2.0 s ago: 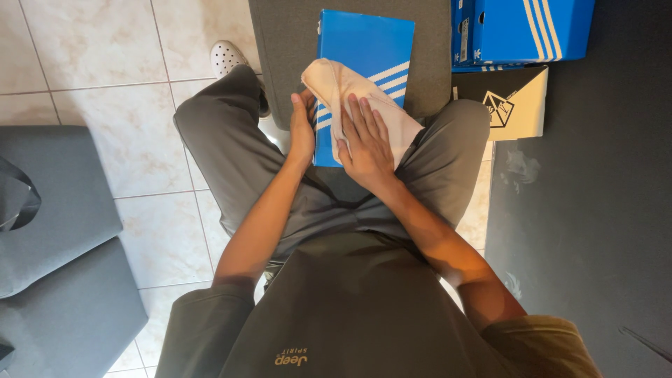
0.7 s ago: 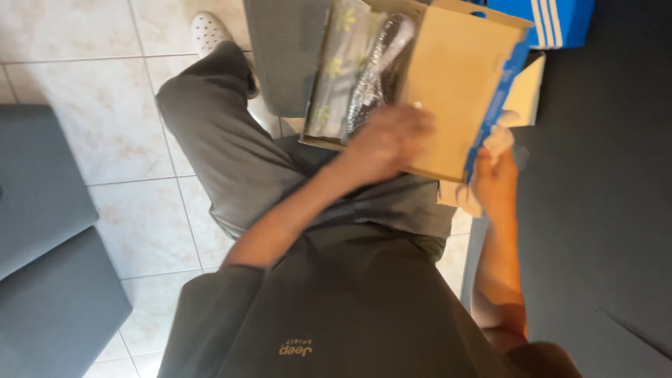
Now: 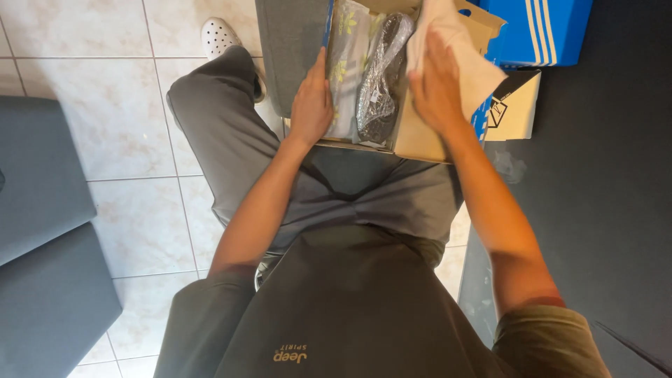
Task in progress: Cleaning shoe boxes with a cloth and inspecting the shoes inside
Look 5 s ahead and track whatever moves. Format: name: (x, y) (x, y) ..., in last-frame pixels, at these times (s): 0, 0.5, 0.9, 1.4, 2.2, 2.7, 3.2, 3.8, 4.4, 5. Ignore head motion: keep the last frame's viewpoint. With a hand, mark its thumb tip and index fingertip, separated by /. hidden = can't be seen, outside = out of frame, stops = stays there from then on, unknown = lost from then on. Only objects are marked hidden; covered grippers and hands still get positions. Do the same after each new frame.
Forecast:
blue Adidas shoe box: (399, 82) (410, 87) (410, 86) (408, 79) (413, 71) (415, 75) (419, 77) (425, 82) (371, 91) (366, 92)
beige cleaning cloth: (457, 63) (453, 144) (474, 69) (466, 57) (484, 54) (486, 69) (457, 138) (529, 165) (422, 47) (413, 184)
left hand: (325, 83)/(321, 50) (329, 81)/(327, 54) (328, 83)/(325, 56) (332, 85)/(328, 57) (331, 84)/(325, 54) (334, 85)/(330, 54) (338, 84)/(333, 54) (324, 73)/(336, 57) (342, 110)/(324, 85) (337, 119)/(337, 122)
right hand: (413, 72)/(422, 40) (426, 151)/(424, 154) (444, 84)/(453, 58) (441, 68)/(451, 39) (467, 59)/(475, 31) (474, 62)/(475, 45) (460, 141)/(452, 142) (544, 139)/(537, 140) (374, 34)/outside (426, 181)/(436, 166)

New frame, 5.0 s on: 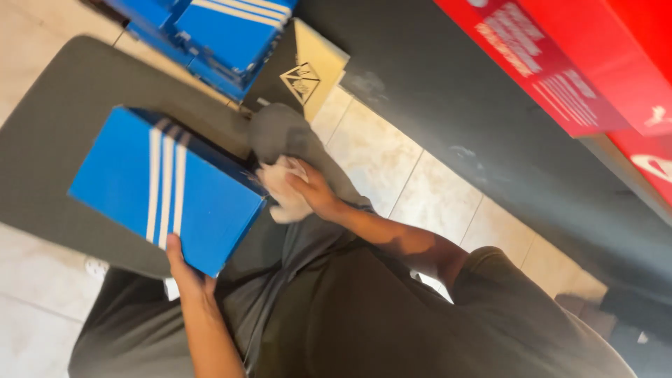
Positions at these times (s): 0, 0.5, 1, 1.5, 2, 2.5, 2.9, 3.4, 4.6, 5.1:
blue Adidas shoe box: (168, 187) (356, 161) (480, 189) (571, 249) outside outside outside outside hidden hidden
beige cleaning cloth: (284, 189) (422, 249) (452, 272) (517, 270) (626, 287) outside outside outside (387, 124) hidden
left hand: (168, 231)/(184, 221) (380, 220)/(334, 186) (464, 220)/(417, 183) (503, 201)/(489, 182) (428, 183)/(417, 172) (418, 199)/(411, 196) (434, 190)/(428, 189) (428, 200)/(423, 199) (283, 217)/(286, 202) (245, 219)/(249, 210)
right hand: (286, 178)/(283, 158) (425, 213)/(427, 170) (500, 250)/(471, 232) (581, 269)/(554, 264) outside/(662, 311) outside outside outside (384, 85)/(379, 87) unknown

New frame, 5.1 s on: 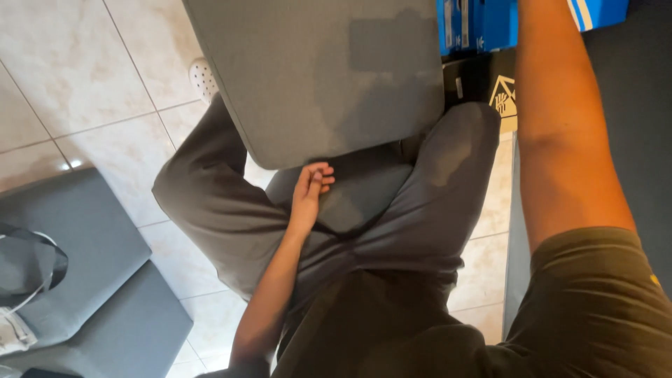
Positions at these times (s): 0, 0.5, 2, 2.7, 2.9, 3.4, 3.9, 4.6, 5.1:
beige cleaning cloth: hidden hidden (511, 141) (387, 176) (274, 154) (359, 112) (285, 113) (324, 114) (255, 104)
blue Adidas shoe box: (588, 13) hidden (550, 35) (299, 128) (283, 140) (288, 139) (291, 134) (287, 130) (296, 136)
left hand: (317, 173)/(326, 166) (319, 181)/(329, 176) (316, 176)/(326, 168) (224, 133)/(214, 110) (209, 133)/(205, 102) (206, 142)/(211, 111) (191, 139)/(211, 107) (186, 139)/(205, 105) (207, 135)/(217, 104)

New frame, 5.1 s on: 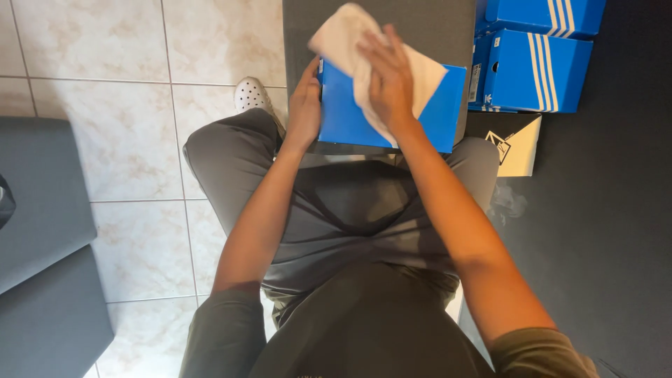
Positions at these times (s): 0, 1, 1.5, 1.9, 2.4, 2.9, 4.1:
beige cleaning cloth: (373, 65) (383, 119) (402, 100) (364, 128) (440, 72) (437, 80) (373, 130)
blue Adidas shoe box: (391, 105) (395, 98) (389, 97) (381, 116) (381, 96) (385, 97) (394, 128)
grey padded stool: (378, 37) (378, 37) (378, 37) (378, 37) (370, 33) (376, 32) (362, 54)
left hand: (310, 76)/(322, 56) (313, 73)/(323, 53) (311, 73)/(314, 51) (318, 84)/(313, 73) (305, 76)/(276, 69) (304, 99)/(290, 98) (294, 132)/(284, 137)
right hand: (370, 67)/(350, 53) (369, 118)/(356, 102) (374, 118)/(368, 79) (349, 119)/(340, 101) (402, 40)/(407, 31) (409, 39)/(412, 48) (355, 132)/(346, 104)

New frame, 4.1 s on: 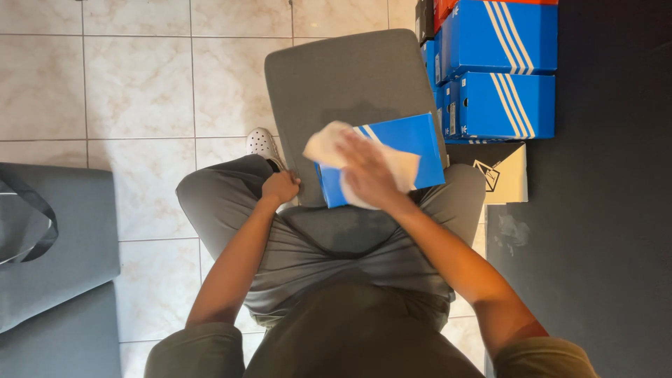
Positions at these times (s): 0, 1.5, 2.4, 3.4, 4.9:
beige cleaning cloth: (360, 163) (354, 143) (389, 139) (363, 143) (419, 183)
blue Adidas shoe box: (378, 160) (368, 150) (359, 158) (353, 155) (361, 166)
left hand: (300, 176)/(292, 182) (315, 145)/(310, 132) (337, 146)/(321, 120) (302, 135)/(314, 126) (333, 141)/(334, 137)
right hand: (346, 166)/(334, 143) (321, 150)/(320, 116) (381, 108)/(383, 104) (324, 135)/(329, 106) (406, 136)/(401, 129)

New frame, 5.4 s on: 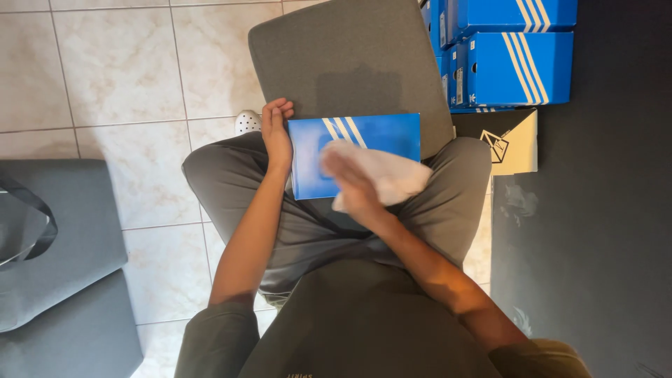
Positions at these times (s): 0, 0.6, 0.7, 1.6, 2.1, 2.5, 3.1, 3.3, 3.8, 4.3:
beige cleaning cloth: (378, 175) (340, 128) (367, 112) (383, 131) (377, 193) (389, 105) (366, 144) (353, 193) (419, 175) (402, 108)
blue Adidas shoe box: (355, 155) (362, 144) (363, 140) (358, 171) (362, 171) (360, 164) (384, 187) (389, 180) (378, 182) (337, 104)
left hand: (274, 110)/(285, 102) (310, 121)/(298, 98) (327, 152)/(303, 104) (329, 120)/(315, 97) (315, 120)/(321, 98) (334, 152)/(325, 117) (309, 131)/(314, 158) (312, 121)/(321, 122) (411, 125)/(398, 113) (276, 79)/(264, 91)
right hand: (346, 173)/(333, 158) (310, 136)/(310, 101) (334, 103)/(340, 81) (371, 109)/(373, 110) (338, 218)/(339, 183) (362, 100)/(383, 106) (312, 168)/(333, 173) (324, 244)/(314, 221) (383, 194)/(391, 169) (409, 100)/(406, 94)

